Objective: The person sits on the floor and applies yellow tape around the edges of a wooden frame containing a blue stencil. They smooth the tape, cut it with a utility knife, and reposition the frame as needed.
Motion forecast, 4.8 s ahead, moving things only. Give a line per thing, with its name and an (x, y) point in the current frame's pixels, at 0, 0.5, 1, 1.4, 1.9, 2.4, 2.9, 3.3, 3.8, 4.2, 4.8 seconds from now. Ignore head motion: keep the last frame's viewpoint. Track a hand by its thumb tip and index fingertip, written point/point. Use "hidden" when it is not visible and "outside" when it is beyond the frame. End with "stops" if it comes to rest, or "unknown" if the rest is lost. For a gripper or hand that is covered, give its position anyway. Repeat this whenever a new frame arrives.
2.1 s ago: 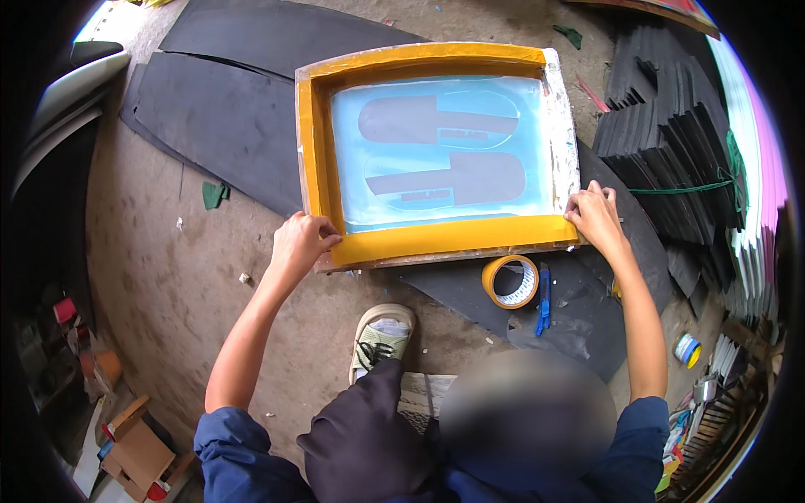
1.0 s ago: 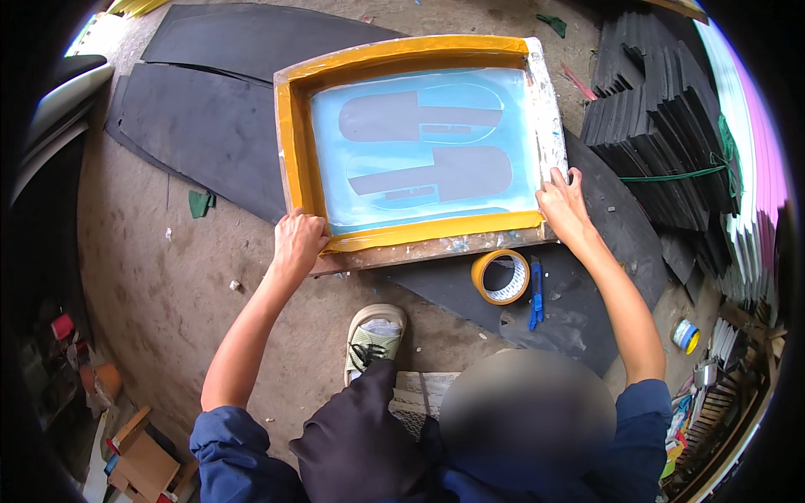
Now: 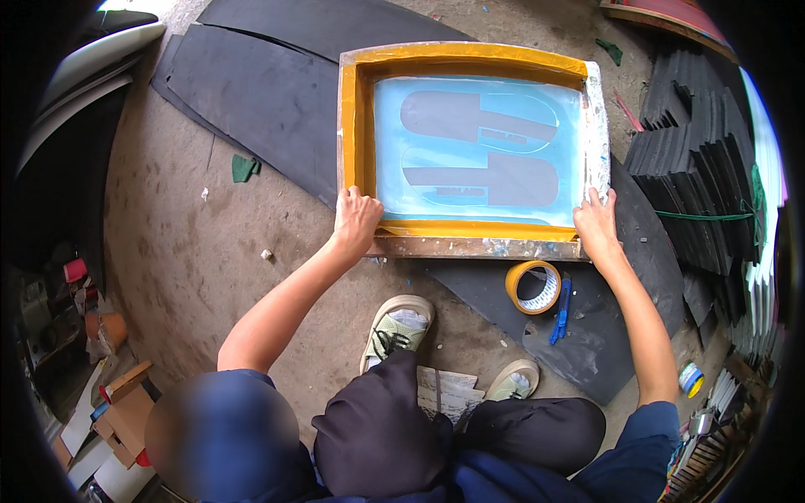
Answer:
strip of yellow tape: (475, 230) (475, 229) (492, 233) (470, 234) stops
left hand: (366, 221)/(363, 217) (364, 219)/(363, 207) (482, 228)/(515, 221) (535, 239)/(568, 241) (551, 239)/(566, 244) (563, 230)/(576, 216) (578, 241)/(574, 222) (574, 240)/(576, 223) (573, 238)/(571, 216) (565, 250)/(573, 232) (566, 247)/(567, 222)
right hand: (583, 220)/(582, 216) (583, 218)/(578, 203) (605, 202)/(611, 190) (606, 210)/(615, 195) (603, 209)/(610, 198) stops

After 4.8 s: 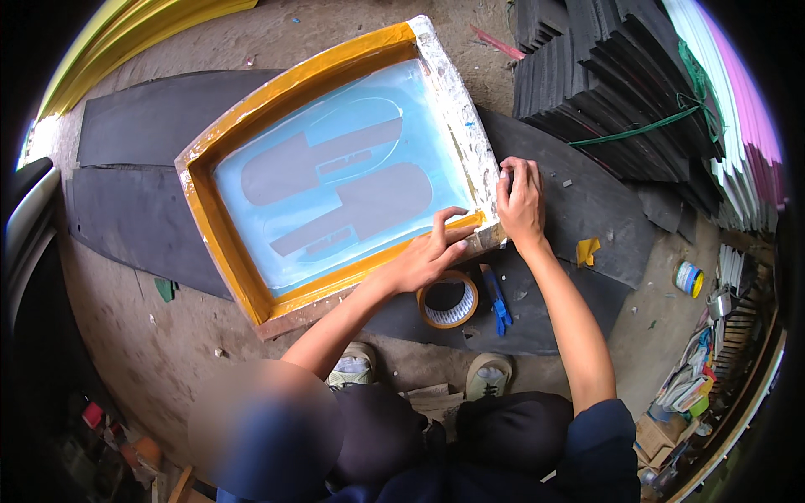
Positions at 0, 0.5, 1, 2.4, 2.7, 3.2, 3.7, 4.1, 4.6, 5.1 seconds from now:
left hand: (465, 245)/(461, 212) (461, 213)/(456, 187) (474, 212)/(464, 193) (253, 278)/(230, 273) (241, 282)/(233, 272) stops
right hand: (505, 176)/(506, 165) (501, 175)/(504, 165) (502, 176)/(505, 165) (460, 220)/(438, 185) (447, 239)/(453, 234) (368, 266)/(369, 254) (399, 247)/(401, 208) (385, 250)/(384, 212) (389, 246)/(367, 208) (418, 227)/(420, 189)

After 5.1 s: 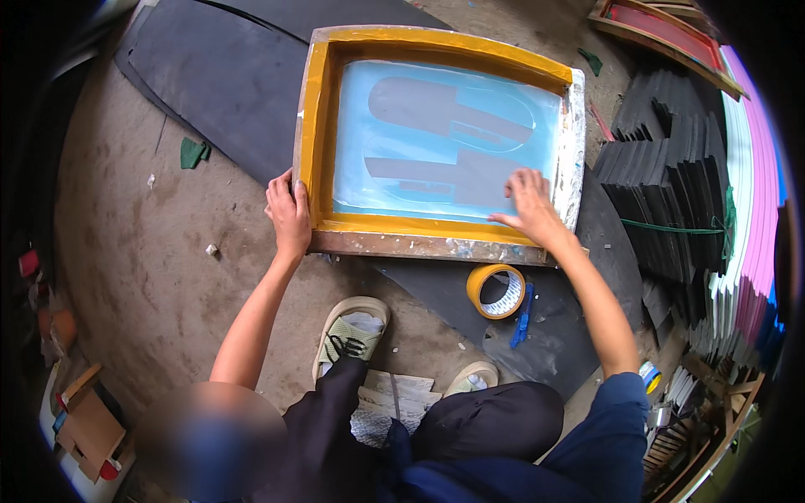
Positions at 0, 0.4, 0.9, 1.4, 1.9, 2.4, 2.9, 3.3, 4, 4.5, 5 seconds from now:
left hand: (298, 183)/(292, 170) (294, 182)/(288, 171) (303, 181)/(296, 168) (304, 180)/(296, 168) (310, 180)/(301, 167) (308, 181)/(300, 169) (307, 181)/(299, 169) (306, 182)/(298, 169) (302, 182)/(295, 170) (397, 241)/(402, 204) (478, 272)/(508, 221)
right hand: (491, 221)/(509, 192) (520, 231)/(528, 198) (428, 227)/(437, 198) (371, 222)/(373, 180) (336, 209)/(334, 170) (386, 236)/(392, 229) (327, 232)/(332, 226) (341, 222)/(351, 220) (478, 232)/(485, 235) (435, 235)/(442, 234) (500, 273)/(511, 242)

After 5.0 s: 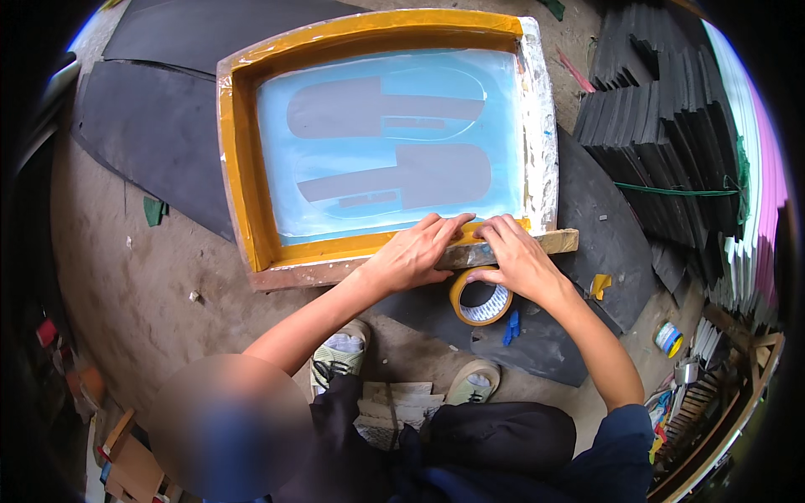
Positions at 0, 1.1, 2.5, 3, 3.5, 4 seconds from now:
left hand: (450, 276)/(473, 215) (453, 273)/(465, 228) (460, 262)/(479, 216) (492, 262)/(505, 217) (355, 264)/(369, 222) (450, 272)/(464, 221)
right hand: (475, 273)/(483, 237) (483, 266)/(486, 236) (549, 213)/(542, 198) stops

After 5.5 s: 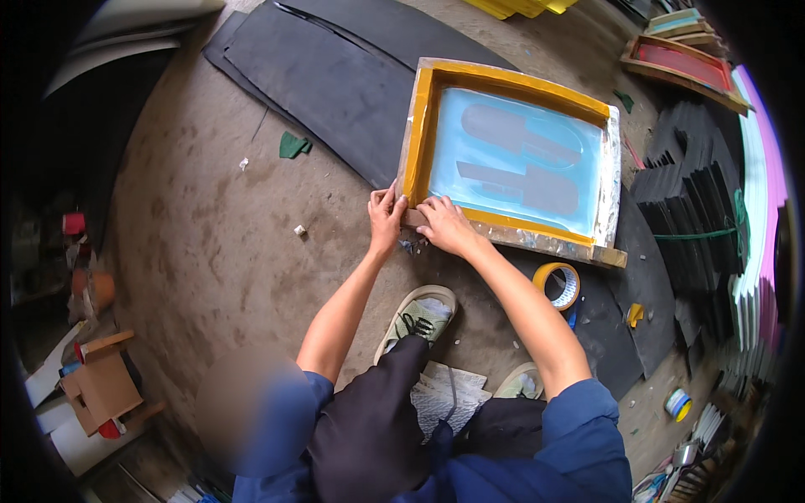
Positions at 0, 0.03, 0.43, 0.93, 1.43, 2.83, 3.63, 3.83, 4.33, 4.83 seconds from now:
yellow tape roll: (556, 285) (556, 285) (556, 280) (640, 312) (679, 413) (614, 375) (632, 366) (665, 334) (537, 235) (433, 205)
left hand: (401, 199)/(393, 183) (400, 198)/(394, 182) (530, 286)/(547, 272) (615, 306)/(627, 291) (619, 468)/(710, 413) (621, 402)/(635, 403) (620, 305)/(617, 252) (617, 347)/(632, 287) (568, 245)/(536, 231) (466, 213)/(435, 197)
right hand: (420, 233)/(420, 208) (421, 233)/(420, 208) (602, 290)/(604, 280) (630, 351)/(685, 302) (653, 422)/(711, 380) (608, 388)/(636, 309) (677, 344)/(684, 339) (706, 321)/(709, 314) (654, 232)/(659, 230) (652, 208)/(650, 208)

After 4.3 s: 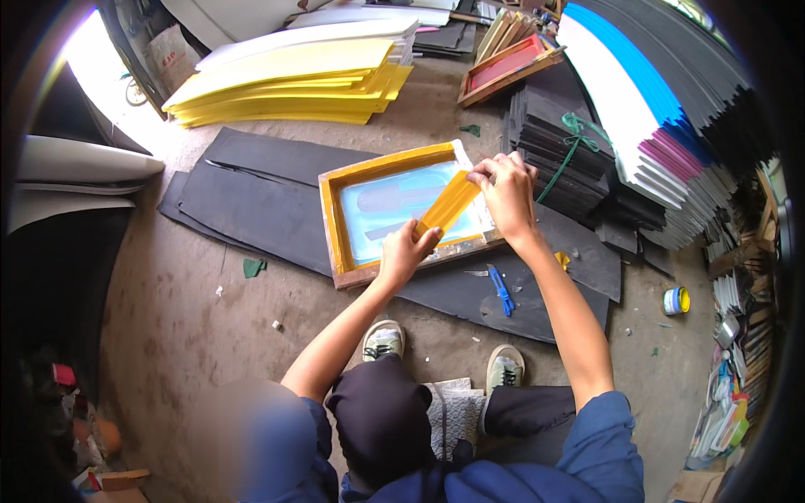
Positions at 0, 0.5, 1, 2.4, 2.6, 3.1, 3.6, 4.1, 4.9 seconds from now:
yellow tape roll: (421, 236) (359, 259) (304, 283) (309, 296) (303, 302) (310, 300) (320, 299) (319, 288) (327, 295)
blue utility knife: (501, 289) (501, 289) (501, 289) (501, 289) (501, 289) (501, 289) (501, 289) (498, 277) (350, 281)
left hand: (440, 229)/(422, 236) (382, 254)/(360, 255) (320, 274)/(303, 286) (332, 278)/(311, 291) (345, 288)/(314, 300) (349, 283)/(317, 298) (346, 282)/(320, 281) (341, 281)/(321, 273) (352, 283)/(328, 282)
right hand: (468, 180)/(473, 177) (505, 180)/(506, 182) (490, 247)/(512, 237) (495, 247)/(512, 245) (494, 249)/(512, 246) (496, 247)/(515, 245) (489, 246)/(509, 244) (500, 291)/(505, 281) (350, 292)/(360, 292)

